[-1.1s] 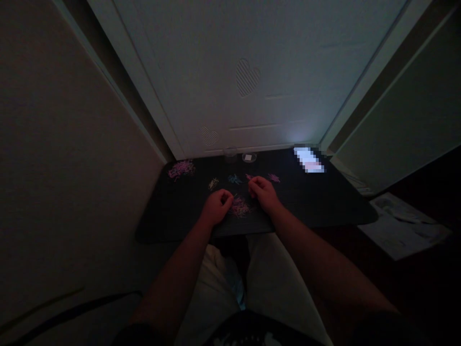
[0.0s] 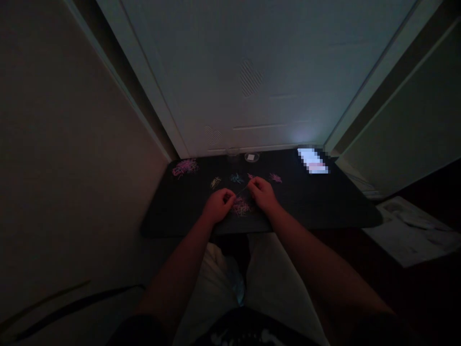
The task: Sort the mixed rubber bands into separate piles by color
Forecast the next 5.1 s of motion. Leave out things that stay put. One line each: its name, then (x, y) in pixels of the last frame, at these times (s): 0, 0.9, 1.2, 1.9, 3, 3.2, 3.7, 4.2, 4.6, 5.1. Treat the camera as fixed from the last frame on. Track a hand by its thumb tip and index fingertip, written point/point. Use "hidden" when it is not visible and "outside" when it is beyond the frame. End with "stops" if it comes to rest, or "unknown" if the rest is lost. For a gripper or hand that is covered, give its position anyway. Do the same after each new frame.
blue rubber band: (238, 195) (236, 190) (238, 178) (232, 177) (235, 176) (236, 179) hidden hidden hidden hidden
left hand: (235, 198)/(235, 199) (234, 193)/(233, 193) (237, 181)/(236, 181) (230, 180)/(231, 178) (232, 172)/(233, 172) (228, 174)/(227, 173) (211, 176)/(212, 175) (220, 181)/(221, 179) (221, 183)/(221, 177) (218, 183)/(217, 177)
right hand: (248, 184)/(250, 189) (252, 182)/(258, 194) (251, 184)/(259, 194) (250, 184)/(258, 194) (249, 184)/(257, 193) (249, 184)/(257, 194) (249, 185)/(256, 195) (248, 185)/(253, 193) (246, 195)/(239, 193) (242, 197)/(241, 198)

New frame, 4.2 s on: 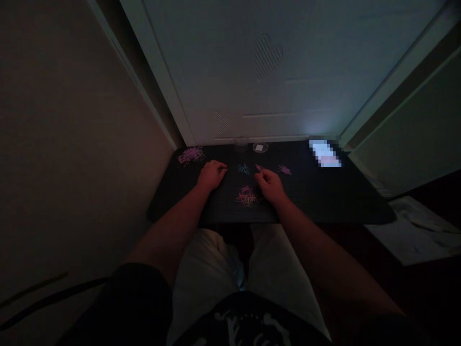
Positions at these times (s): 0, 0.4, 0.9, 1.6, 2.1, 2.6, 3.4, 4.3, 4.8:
left hand: (227, 171)/(227, 168) (228, 172)/(227, 167) (225, 172)/(224, 166) (246, 186)/(248, 184) (244, 188)/(247, 184) stops
right hand: (256, 175)/(261, 183) (252, 185)/(245, 183) (249, 187)/(247, 188) (250, 183)/(249, 185) (253, 182)/(251, 184) (251, 183)/(251, 186) stops

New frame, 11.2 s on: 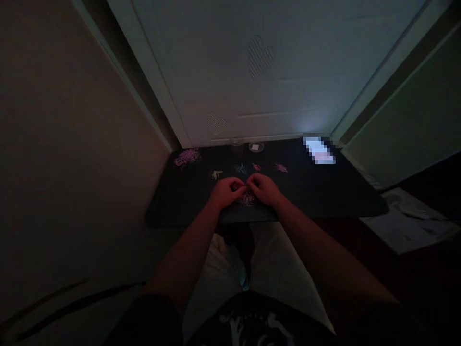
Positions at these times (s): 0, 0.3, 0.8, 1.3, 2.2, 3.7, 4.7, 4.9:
pink rubber band: (246, 185) (246, 184) (246, 184) (246, 184) (248, 181) (247, 184) (258, 171) (257, 171)
right hand: (249, 185)/(248, 186) (249, 184)/(248, 186) (249, 184)/(248, 186) (251, 182)/(250, 184) (251, 182)/(250, 177) (251, 182)/(250, 185) (261, 173)/(261, 175) (260, 172)/(261, 175)

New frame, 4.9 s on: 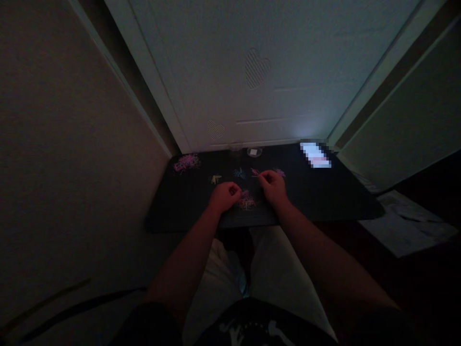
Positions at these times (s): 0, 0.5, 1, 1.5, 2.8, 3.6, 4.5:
right hand: (259, 177)/(260, 179) (258, 172)/(258, 175) (262, 168)/(259, 174) (252, 176)/(257, 169) (261, 199)/(254, 194) (262, 196)/(260, 197) (246, 187)/(244, 187)

